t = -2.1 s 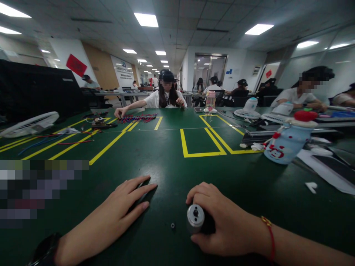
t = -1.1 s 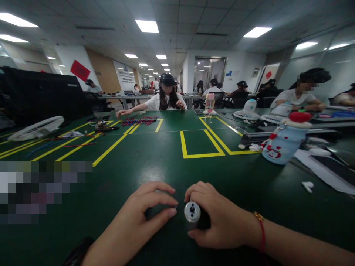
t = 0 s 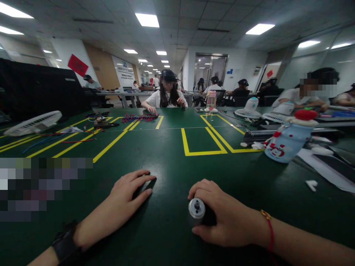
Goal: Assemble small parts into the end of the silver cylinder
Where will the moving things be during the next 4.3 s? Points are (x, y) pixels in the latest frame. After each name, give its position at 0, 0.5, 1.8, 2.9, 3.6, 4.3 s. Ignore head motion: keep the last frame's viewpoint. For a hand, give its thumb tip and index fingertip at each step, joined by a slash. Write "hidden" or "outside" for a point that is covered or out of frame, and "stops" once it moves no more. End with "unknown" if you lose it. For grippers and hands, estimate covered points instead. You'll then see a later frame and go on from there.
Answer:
small dark metal ring: (197, 205) (197, 205) (180, 219) (179, 218) (195, 201) (196, 204)
left hand: (150, 189)/(156, 177) (148, 188)/(155, 175) (176, 218)/(185, 215) (170, 221)/(176, 199) (188, 201)/(197, 203) (144, 175)/(147, 173)

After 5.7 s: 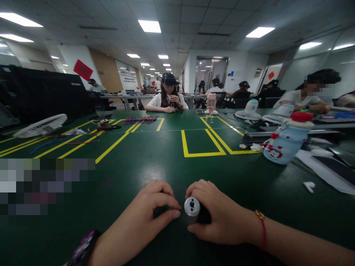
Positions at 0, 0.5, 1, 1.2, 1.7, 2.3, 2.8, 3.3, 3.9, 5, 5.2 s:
small dark metal ring: (180, 211) (177, 219) (177, 219) (177, 219) (177, 218) (191, 203) (191, 201) (191, 202) (191, 202) (188, 195) (173, 208)
left hand: (178, 210)/(182, 214) (173, 210)/(180, 209) (131, 166)/(132, 169) (141, 176)/(142, 175) (172, 221)/(179, 215) (188, 205)/(194, 206) (189, 203)/(194, 205) (143, 171)/(146, 169) (143, 173)/(144, 173) (184, 195)/(191, 198) (174, 207)/(180, 209)

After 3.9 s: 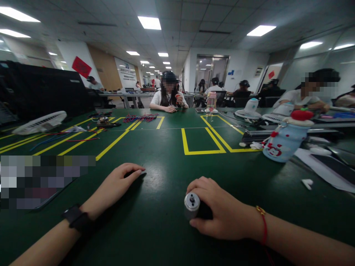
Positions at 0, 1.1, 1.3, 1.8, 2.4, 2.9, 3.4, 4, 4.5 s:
small dark metal ring: (192, 199) (189, 191) (174, 204) (175, 214) (175, 214) (175, 214) (192, 195) (191, 199) (191, 199)
left hand: (144, 170)/(145, 171) (185, 191)/(192, 193) (175, 203)/(181, 205) (162, 185)/(168, 181) (141, 162)/(142, 166) (171, 222)/(178, 206) (184, 194)/(194, 195) (179, 197)/(192, 199) (139, 163)/(143, 164)

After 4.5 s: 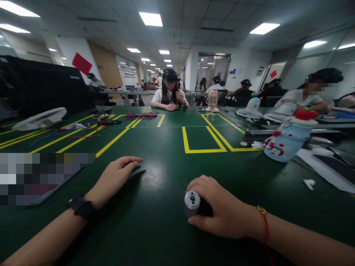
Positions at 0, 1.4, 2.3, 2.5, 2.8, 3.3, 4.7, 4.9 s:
small dark metal ring: (192, 197) (177, 202) (175, 212) (175, 212) (175, 212) (176, 212) (192, 197) (192, 197)
left hand: (140, 161)/(143, 161) (175, 201)/(181, 203) (145, 162)/(146, 163) (133, 157)/(137, 158) (137, 158)/(140, 159) (174, 216)/(178, 209) (145, 161)/(146, 162) (148, 164)/(148, 165)

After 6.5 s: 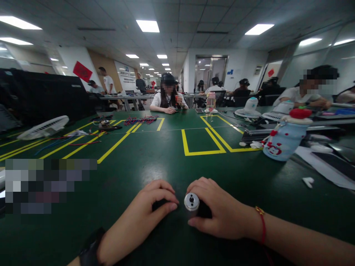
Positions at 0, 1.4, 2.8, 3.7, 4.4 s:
small dark metal ring: (177, 205) (177, 214) (195, 197) stops
left hand: (176, 202)/(181, 206) (137, 163)/(139, 165) (189, 199)/(201, 198) (145, 166)/(146, 168) (190, 199)/(198, 196)

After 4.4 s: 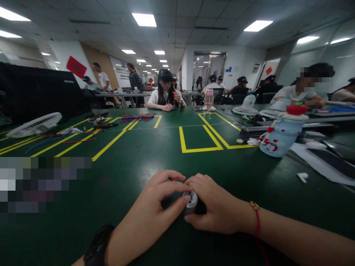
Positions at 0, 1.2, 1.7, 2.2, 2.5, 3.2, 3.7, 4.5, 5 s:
small dark metal ring: (191, 194) (172, 210) (172, 210) (177, 187) (189, 194) (190, 195) (189, 195) (189, 195) (181, 182)
left hand: (185, 196)/(194, 193) (140, 163)/(142, 163) (160, 206)/(166, 187) (174, 190)/(180, 190) (184, 197)/(196, 195) (184, 197)/(200, 191) (160, 181)/(169, 174) (165, 180)/(170, 178) (177, 185)/(184, 187)

